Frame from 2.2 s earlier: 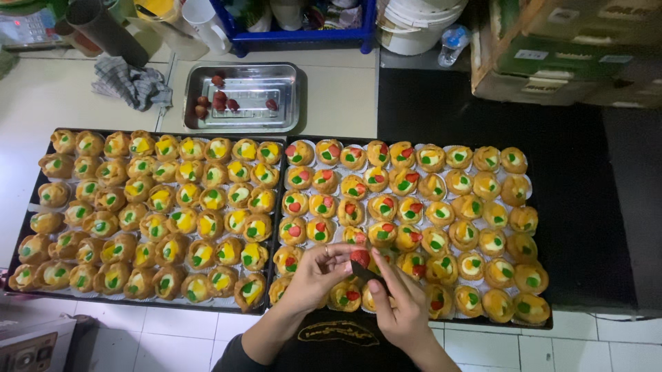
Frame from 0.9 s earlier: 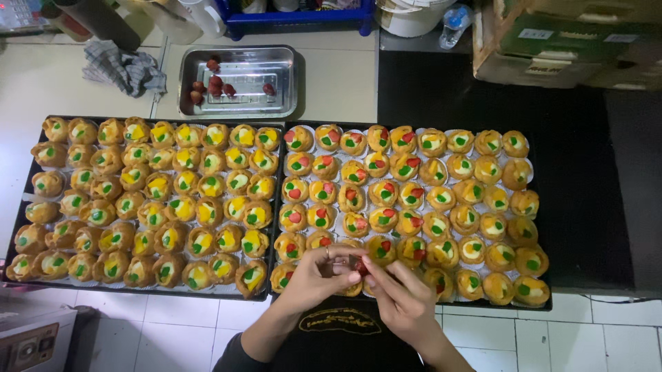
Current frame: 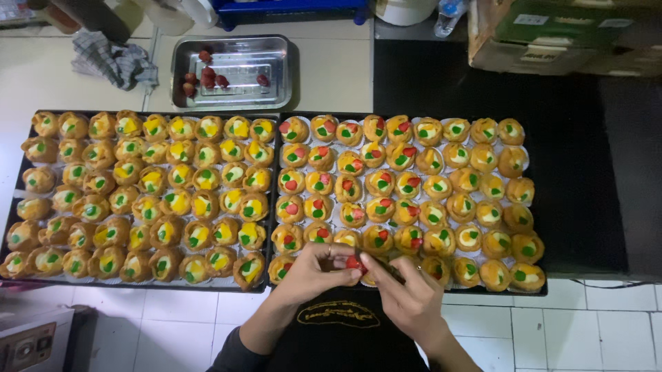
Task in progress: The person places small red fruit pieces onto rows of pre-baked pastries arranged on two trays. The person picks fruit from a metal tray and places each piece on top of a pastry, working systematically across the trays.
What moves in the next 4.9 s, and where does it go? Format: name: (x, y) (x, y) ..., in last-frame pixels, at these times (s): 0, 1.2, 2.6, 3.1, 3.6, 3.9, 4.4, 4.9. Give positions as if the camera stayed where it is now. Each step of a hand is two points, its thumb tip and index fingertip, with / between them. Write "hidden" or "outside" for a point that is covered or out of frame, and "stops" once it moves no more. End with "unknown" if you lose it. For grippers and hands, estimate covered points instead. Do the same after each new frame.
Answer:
small dark knife: (379, 262) (438, 205) (382, 288) (354, 292) (354, 287) (385, 279) (420, 283) (432, 269)
red strawberry: (355, 263) (376, 247) (375, 265) (353, 276) (355, 279) (391, 281) (425, 287) (426, 279)
left hand: (359, 276)/(367, 262) (372, 254)/(374, 235) (367, 271)/(373, 257) (346, 282)/(354, 269) (347, 285)/(358, 270) (380, 284)/(389, 271) (416, 293)/(419, 281) (421, 287)/(417, 275)
right hand: (380, 267)/(368, 253) (439, 214)/(441, 210) (391, 300)/(395, 268) (363, 301)/(371, 273) (365, 298)/(374, 268) (399, 295)/(406, 265) (434, 296)/(436, 269) (444, 282)/(438, 268)

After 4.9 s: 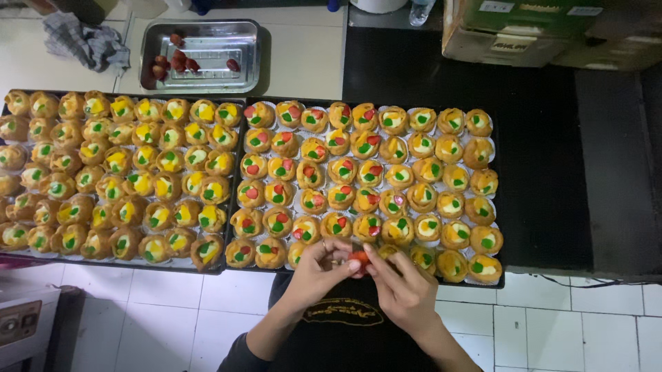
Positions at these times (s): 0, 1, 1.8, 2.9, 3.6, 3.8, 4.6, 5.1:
small dark knife: (362, 249) (420, 233) hidden (341, 256) (341, 255) (341, 253) hidden hidden
red strawberry: (359, 259) (338, 237) (338, 237) (347, 252) (345, 259) (347, 260) (338, 263) (340, 267)
left hand: (355, 267)/(354, 256) (338, 238)/(338, 223) (335, 243)/(337, 229) (336, 260)/(343, 244) (338, 264)/(341, 252) (338, 264)/(341, 254) (337, 269)/(342, 254) (338, 276)/(341, 262)
right hand: (375, 263)/(367, 248) (409, 236)/(412, 225) (404, 233)/(408, 226) (354, 267)/(356, 241) (356, 268)/(355, 243) (356, 267)/(352, 246) (349, 270)/(343, 252) (356, 270)/(345, 257)

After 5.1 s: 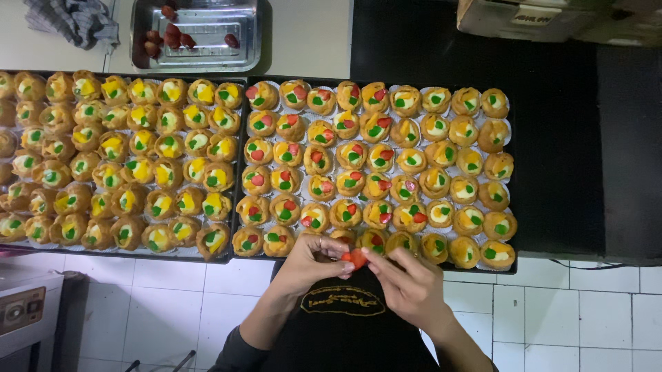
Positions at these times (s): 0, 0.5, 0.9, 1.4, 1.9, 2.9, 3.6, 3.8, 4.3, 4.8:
small dark knife: hidden (402, 243) (412, 245) (463, 247) (441, 250) hidden (366, 256) (365, 255) (365, 252) (370, 247)
red strawberry: (356, 258) (367, 242) (390, 247) (357, 227) (356, 228) (363, 233) (361, 242) (365, 245) (370, 249) (369, 252)
left hand: (353, 268)/(355, 253) (364, 252)/(362, 245) (389, 258)/(387, 247) (351, 229)/(354, 214) (354, 231)/(354, 216) (357, 241)/(361, 223) (353, 249)/(358, 231) (356, 253)/(361, 236) (360, 255)/(365, 239) (360, 259)/(358, 247)
right hand: (373, 263)/(363, 249) (387, 251)/(397, 229) (392, 256)/(398, 243) (448, 247)/(451, 238) (444, 254)/(441, 245) (417, 252)/(410, 231) (374, 266)/(372, 237) (375, 264)/(375, 236) (378, 261)/(380, 233) (379, 263)/(380, 232)

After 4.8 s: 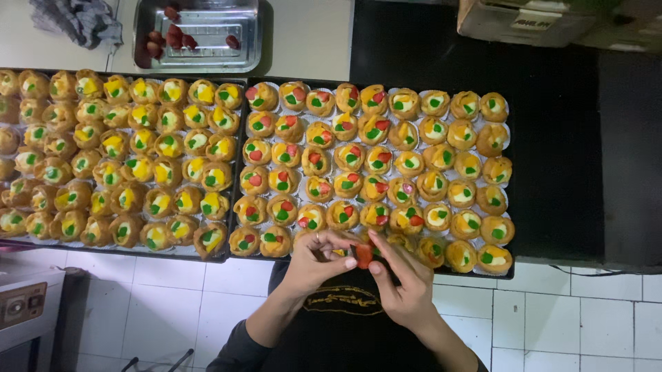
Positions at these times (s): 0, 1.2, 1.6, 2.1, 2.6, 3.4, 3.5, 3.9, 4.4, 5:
small dark knife: (364, 249) (381, 260) (385, 267) (377, 256) (386, 247) (424, 156) (419, 154) (416, 153) (397, 183) (360, 240)
red strawberry: (363, 254) (362, 261) (360, 263) (365, 260) (358, 247) (351, 236) (348, 234) (342, 229) (346, 221) (350, 222)
left hand: (354, 261)/(353, 249) (358, 274)/(359, 248) (357, 275)/(359, 248) (361, 270)/(368, 247) (360, 256)/(363, 236) (348, 239)/(350, 222) (345, 238)/(347, 221) (337, 234)/(340, 217) (344, 230)/(346, 212) (345, 232)/(347, 214)
right hand: (373, 265)/(374, 234) (373, 270)/(373, 243) (376, 272)/(376, 246) (379, 267)/(377, 246) (378, 258)/(394, 234) (422, 163)/(423, 155) (420, 164)/(421, 155) (415, 161)/(417, 153) (380, 236)/(371, 211) (366, 249)/(365, 219)

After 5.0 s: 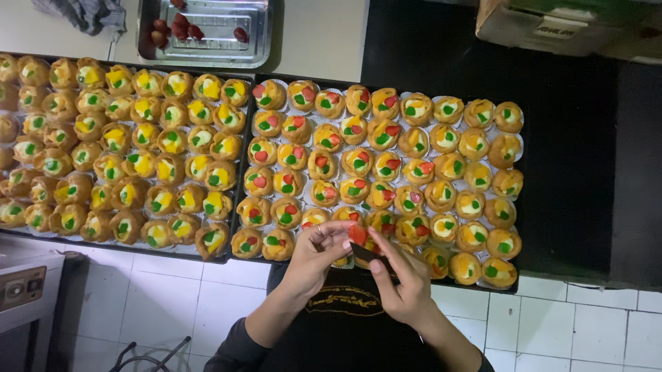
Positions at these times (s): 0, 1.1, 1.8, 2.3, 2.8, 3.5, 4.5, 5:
small dark knife: (367, 255) (368, 254) (368, 247) (369, 246) (395, 246) (431, 137) (392, 201) (362, 248)
red strawberry: (357, 235) (361, 248) (366, 253) (360, 251) (358, 238) (353, 235) (352, 223) (353, 232)
left hand: (351, 245)/(354, 226) (356, 257)/(359, 237) (356, 262)/(353, 248) (356, 260)/(353, 245) (359, 251)/(357, 237) (348, 234)/(355, 221) (348, 227)/(350, 212) (348, 239)/(353, 224)
right hand: (374, 265)/(374, 233) (375, 264)/(380, 231) (378, 263)/(376, 233) (372, 260)/(371, 234) (371, 253)/(379, 233) (429, 143)/(430, 136) (408, 203)/(402, 188) (368, 258)/(364, 227)

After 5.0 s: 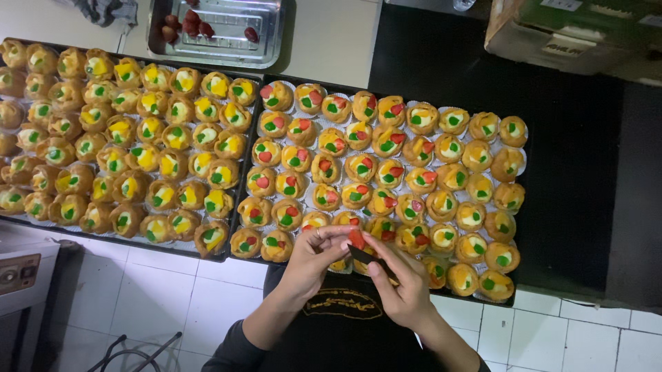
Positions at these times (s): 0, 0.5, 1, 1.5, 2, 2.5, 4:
small dark knife: (364, 255) (362, 261) (365, 265) (365, 265) (361, 264) (320, 261) hidden
red strawberry: (356, 238) (354, 242) (354, 250) (353, 255) (346, 257) (307, 258) (357, 207)
left hand: (350, 245)/(356, 230) (348, 248)/(353, 232) (347, 255)/(354, 241) (344, 260)/(351, 244) (338, 263)/(344, 247) (301, 262)/(304, 251) (354, 216)/(358, 203)
right hand: (370, 265)/(367, 234) (370, 270)/(371, 238) (370, 273)/(374, 238) (367, 273)/(376, 237) (358, 272)/(368, 237) (319, 269)/(316, 246) (398, 180)/(395, 178)

